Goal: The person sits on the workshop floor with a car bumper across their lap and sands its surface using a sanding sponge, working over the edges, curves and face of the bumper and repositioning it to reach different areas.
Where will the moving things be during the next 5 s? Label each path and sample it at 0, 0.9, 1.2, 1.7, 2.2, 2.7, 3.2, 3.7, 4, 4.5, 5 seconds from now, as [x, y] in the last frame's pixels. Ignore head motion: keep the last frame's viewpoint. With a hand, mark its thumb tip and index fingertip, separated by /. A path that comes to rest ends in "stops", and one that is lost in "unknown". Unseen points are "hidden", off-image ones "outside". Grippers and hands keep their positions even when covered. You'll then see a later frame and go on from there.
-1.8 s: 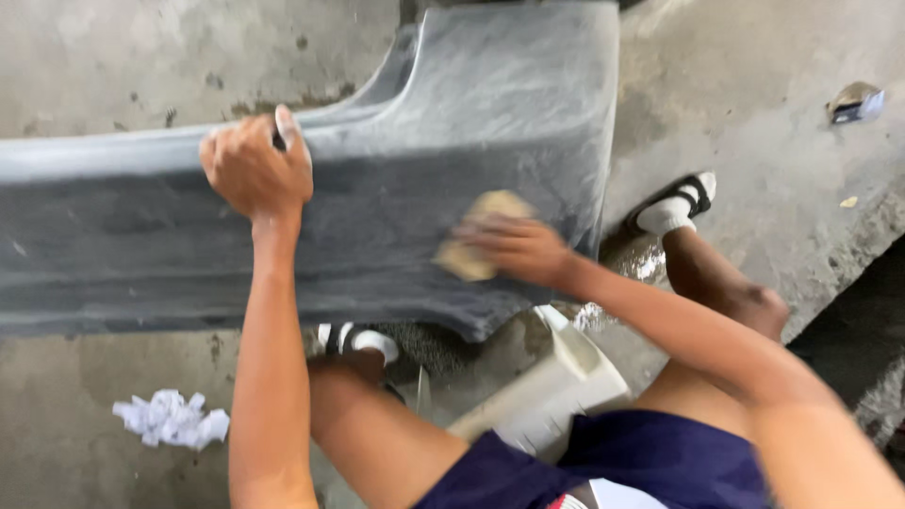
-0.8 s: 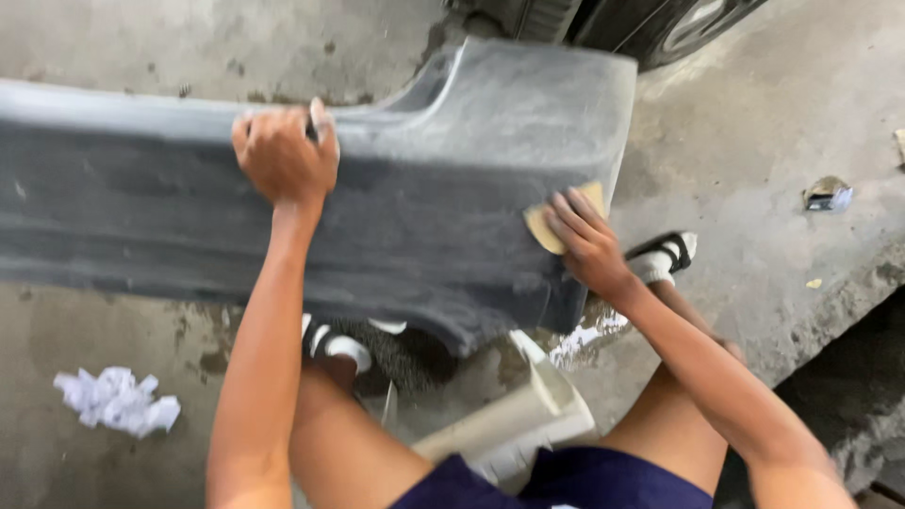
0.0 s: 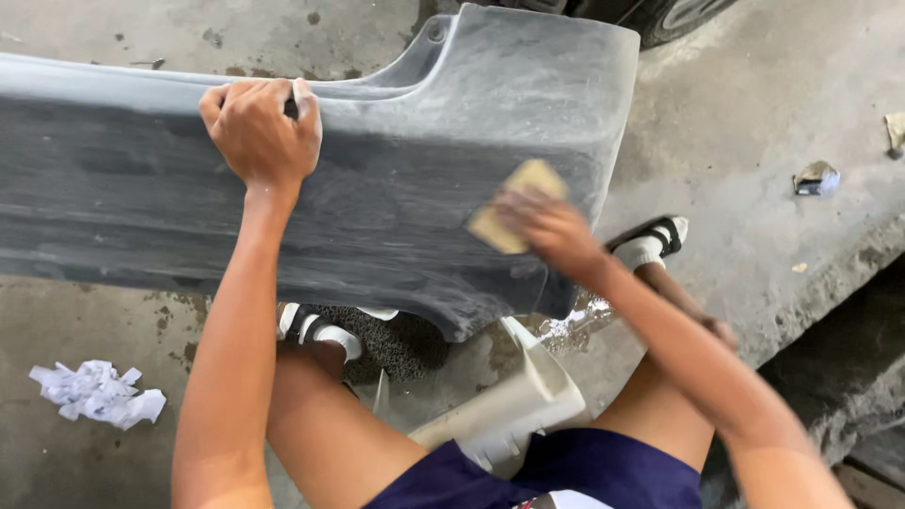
dark grey car bumper: [325, 198] [335, 160] [339, 191] [343, 197] [349, 196] [359, 180] [408, 166] [439, 184] [403, 221] [432, 206] [290, 118]
yellow and grey sanding sponge: [516, 206] [359, 210] [561, 222] [541, 267] [539, 259] [543, 265] [558, 235] [542, 213] [587, 154] [646, 168] hidden
left hand: [295, 82]/[292, 95] [296, 82]/[290, 91] [301, 87]/[295, 102] [291, 91]/[288, 101] [252, 86]/[257, 90] [246, 75]/[250, 83] [349, 61]/[318, 18] [447, 90]/[425, 53] [430, 108]/[411, 67] [476, 105]/[462, 67] [549, 78]/[503, 38]
right hand: [513, 224]/[486, 204] [382, 241]/[348, 218] [545, 237]/[532, 215] [546, 280]/[530, 254] [544, 275]/[539, 251] [549, 276]/[552, 263] [536, 234]/[560, 211] [524, 224]/[550, 193] [579, 152]/[564, 164] [649, 173]/[638, 165] [802, 243]/[784, 233]

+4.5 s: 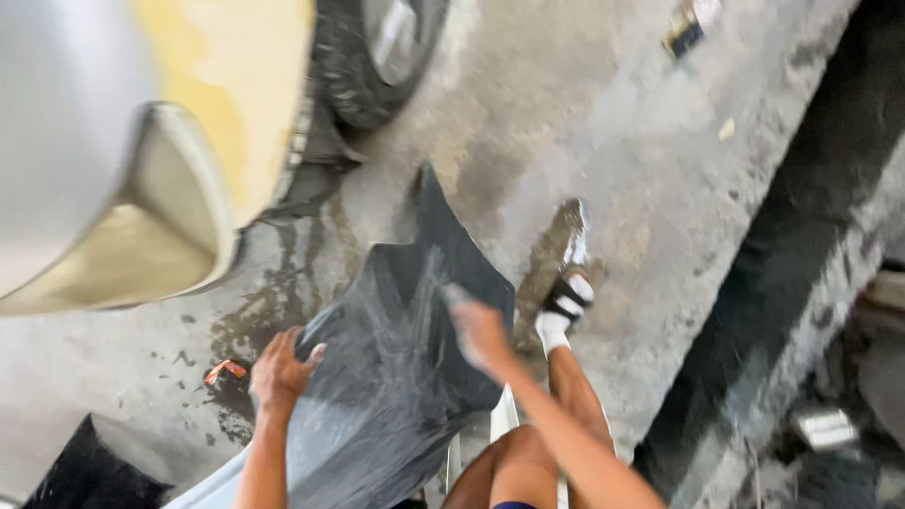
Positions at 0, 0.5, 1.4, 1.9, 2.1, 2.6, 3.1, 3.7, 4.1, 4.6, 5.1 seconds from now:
dark grey car bumper: [368, 389] outside [272, 492] [312, 455] [347, 419] [386, 399] [375, 410] [361, 422] [378, 401] [375, 409] [402, 383]
yellow and grey sanding sponge: [457, 297] hidden hidden [350, 220] [337, 209] [379, 169] [400, 220] [499, 315] [517, 334] [466, 343] [492, 378]
left hand: [326, 343]/[299, 323] [341, 315]/[298, 300] [373, 224]/[356, 243] [362, 221]/[352, 228] [375, 196]/[360, 201] [396, 196]/[390, 203] [433, 235]/[409, 245] [489, 298]/[489, 317] [515, 306]/[511, 342] [466, 324]/[472, 366] [483, 372]/[496, 401]
right hand: [459, 305]/[451, 297] [631, 233]/[617, 223] [387, 204]/[395, 201] [325, 236]/[331, 232] [303, 217]/[314, 223] [377, 205]/[375, 221] [370, 206]/[367, 213] [382, 272]/[341, 265] [388, 278]/[365, 272] [391, 274]/[366, 270] [374, 262]/[351, 261]

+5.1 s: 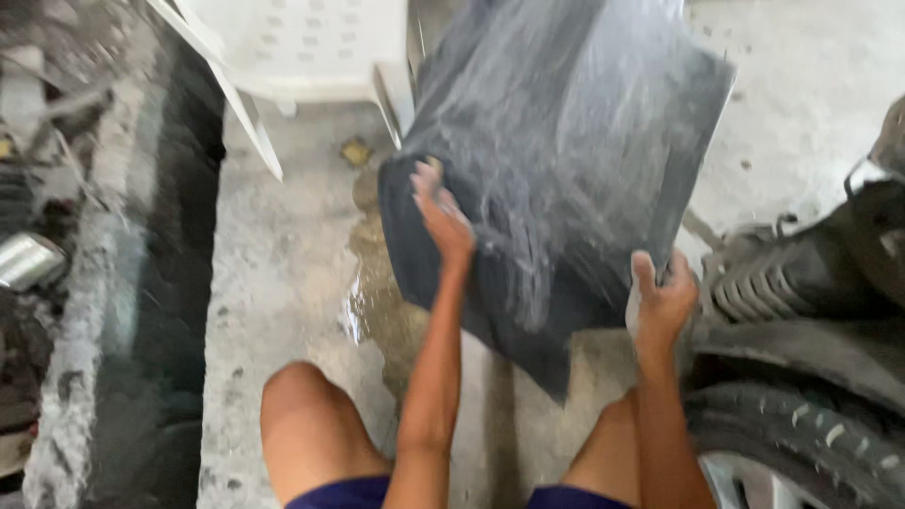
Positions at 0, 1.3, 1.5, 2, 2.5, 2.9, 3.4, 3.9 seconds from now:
dark grey car bumper: [552, 127] [554, 114] [557, 96] [562, 103] [568, 68] [560, 108] [548, 112] [550, 116]
yellow and grey sanding sponge: [431, 175] [399, 150] [497, 124] [490, 118] [566, 185] [533, 213] [507, 226] [388, 173]
left hand: [444, 179]/[416, 150] [423, 164]/[430, 149] [474, 157]/[473, 133] [483, 151]/[483, 126] [551, 201]/[577, 172] [518, 211]/[515, 183] [472, 209]/[473, 183] [421, 196]/[418, 175]
right hand: [637, 257]/[652, 246] [688, 269]/[696, 272] [689, 267]/[694, 274] [674, 272]/[689, 268] [647, 270]/[676, 265] [648, 270]/[665, 263] [660, 260]/[673, 266] [676, 265]/[690, 260]

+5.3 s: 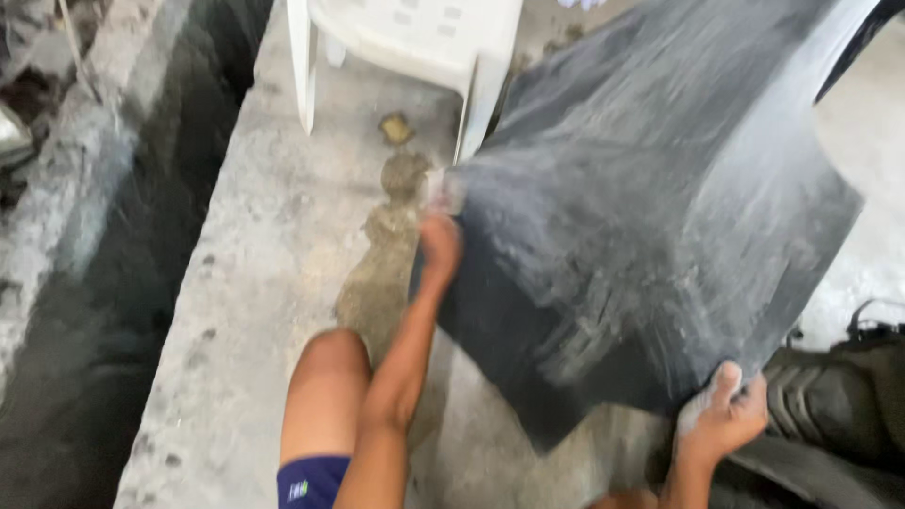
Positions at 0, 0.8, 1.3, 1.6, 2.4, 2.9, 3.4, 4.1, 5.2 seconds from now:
dark grey car bumper: [651, 177] [656, 194] [618, 201] [631, 192] [658, 166] [700, 148] [737, 139] [679, 179] [728, 185]
yellow and grey sanding sponge: [441, 191] [468, 194] [671, 289] [606, 386] [765, 230] [755, 189] [734, 181] [613, 329] [645, 396]
left hand: [454, 203]/[457, 182] [498, 222]/[505, 190] [640, 327]/[675, 303] [621, 391]/[651, 388] [760, 247]/[783, 225] [809, 220]/[822, 193] [783, 225]/[795, 204] [608, 343]/[647, 334] [658, 342]/[648, 340]
right hand: [732, 365]/[722, 376] [706, 366]/[716, 360] [691, 371]/[696, 357] [722, 389]/[681, 364] [688, 366]/[642, 346] [696, 358]/[651, 333] [676, 357]/[638, 345] [712, 362]/[642, 315] [649, 407]/[646, 400]

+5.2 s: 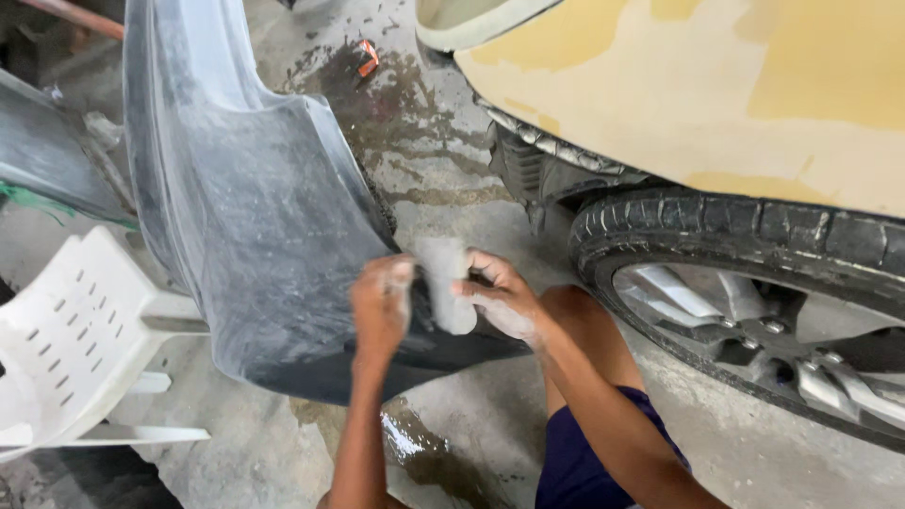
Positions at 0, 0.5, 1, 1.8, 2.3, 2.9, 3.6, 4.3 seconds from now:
dark grey car bumper: [254, 191] [237, 166] [241, 171] [243, 181] [258, 196] [257, 186] [269, 196] [271, 252]
yellow and grey sanding sponge: [444, 283] [372, 248] [346, 218] [422, 276] [451, 294] [432, 281] [445, 276] [443, 274]
left hand: [389, 266]/[398, 264] [269, 226]/[269, 214] [271, 238]/[271, 224] [284, 235]/[278, 222] [285, 230]/[281, 218] [283, 220]/[279, 207] [290, 219]/[290, 206] [296, 220]/[294, 204]
right hand: [454, 283]/[455, 279] [384, 256]/[379, 250] [371, 222]/[357, 206] [417, 266]/[404, 254] [460, 298]/[443, 284] [452, 288]/[436, 282] [445, 271]/[422, 262] [456, 284]/[440, 281]

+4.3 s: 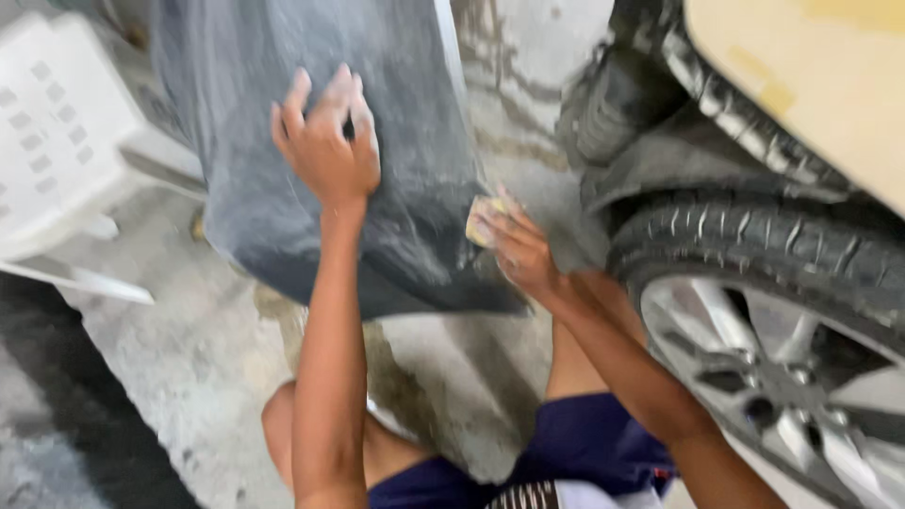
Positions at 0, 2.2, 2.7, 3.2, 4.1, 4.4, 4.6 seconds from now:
dark grey car bumper: [297, 127] [344, 278] [358, 172] [333, 121] [301, 120] [292, 144] [300, 130]
yellow and grey sanding sponge: [485, 221] hidden [460, 225] [485, 242] [466, 256] [455, 182] [458, 253]

